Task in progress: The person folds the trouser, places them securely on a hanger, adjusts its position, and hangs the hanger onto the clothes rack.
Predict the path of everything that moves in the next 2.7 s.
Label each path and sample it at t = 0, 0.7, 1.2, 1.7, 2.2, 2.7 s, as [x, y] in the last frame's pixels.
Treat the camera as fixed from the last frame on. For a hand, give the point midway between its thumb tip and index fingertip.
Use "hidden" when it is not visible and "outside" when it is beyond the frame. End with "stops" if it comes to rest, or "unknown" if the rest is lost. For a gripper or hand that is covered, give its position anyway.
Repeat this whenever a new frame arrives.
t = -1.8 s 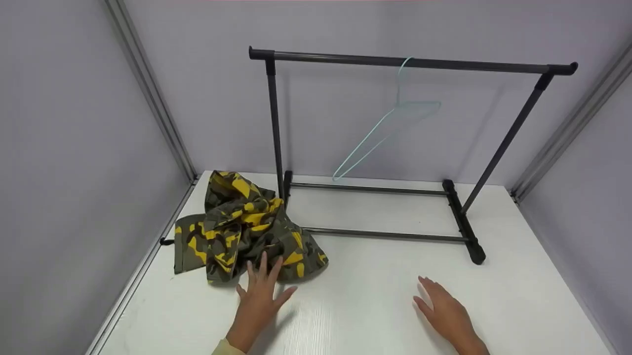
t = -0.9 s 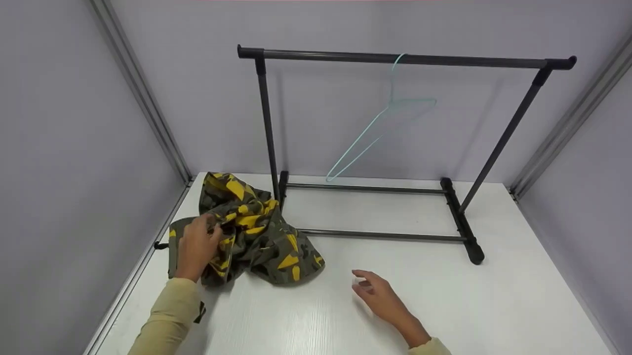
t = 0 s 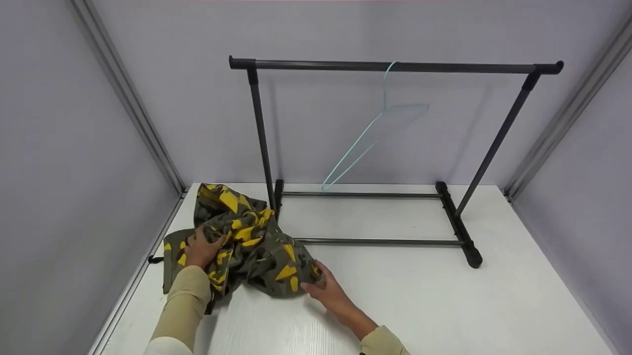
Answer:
green and yellow camouflage trousers: [240, 243] [241, 244] [238, 246] [239, 250] [248, 242] [267, 238]
left hand: [210, 232] [209, 234] [204, 238] [201, 235] [207, 221] [204, 215]
right hand: [310, 272] [309, 268] [299, 269] [298, 268] [312, 258] [351, 236]

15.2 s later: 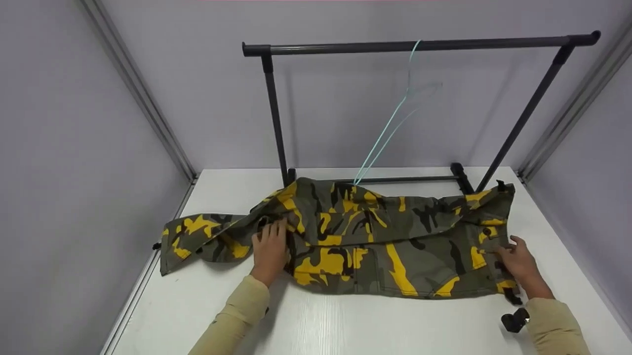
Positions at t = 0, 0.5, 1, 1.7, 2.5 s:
left hand: [285, 233] [261, 241] [279, 248] [284, 243] unknown
right hand: [504, 239] [500, 242] [488, 248] [492, 245] unknown

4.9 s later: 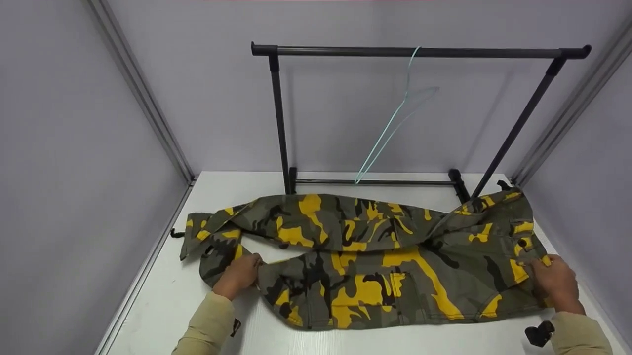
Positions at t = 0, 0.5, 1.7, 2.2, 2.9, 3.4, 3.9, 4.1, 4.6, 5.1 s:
left hand: [260, 265] [230, 255] [260, 260] [261, 231] [216, 254] [223, 254] [214, 249] [203, 246] [175, 248] [177, 248]
right hand: [540, 259] [538, 271] [495, 259] [499, 264] [498, 264] unknown

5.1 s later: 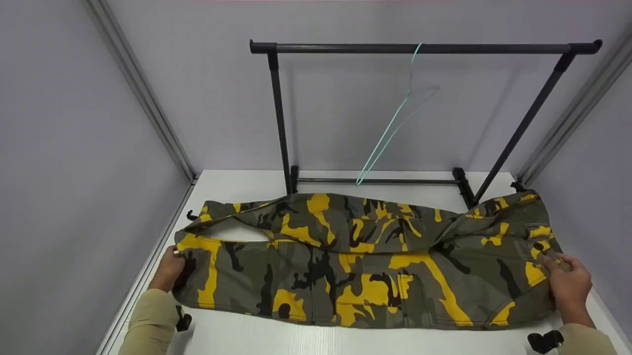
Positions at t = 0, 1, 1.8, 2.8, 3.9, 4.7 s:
left hand: [181, 246] [169, 238] [195, 248] [174, 265] [227, 274] [227, 273]
right hand: [552, 255] [555, 260] [550, 274] [552, 282] [528, 275] [527, 275]

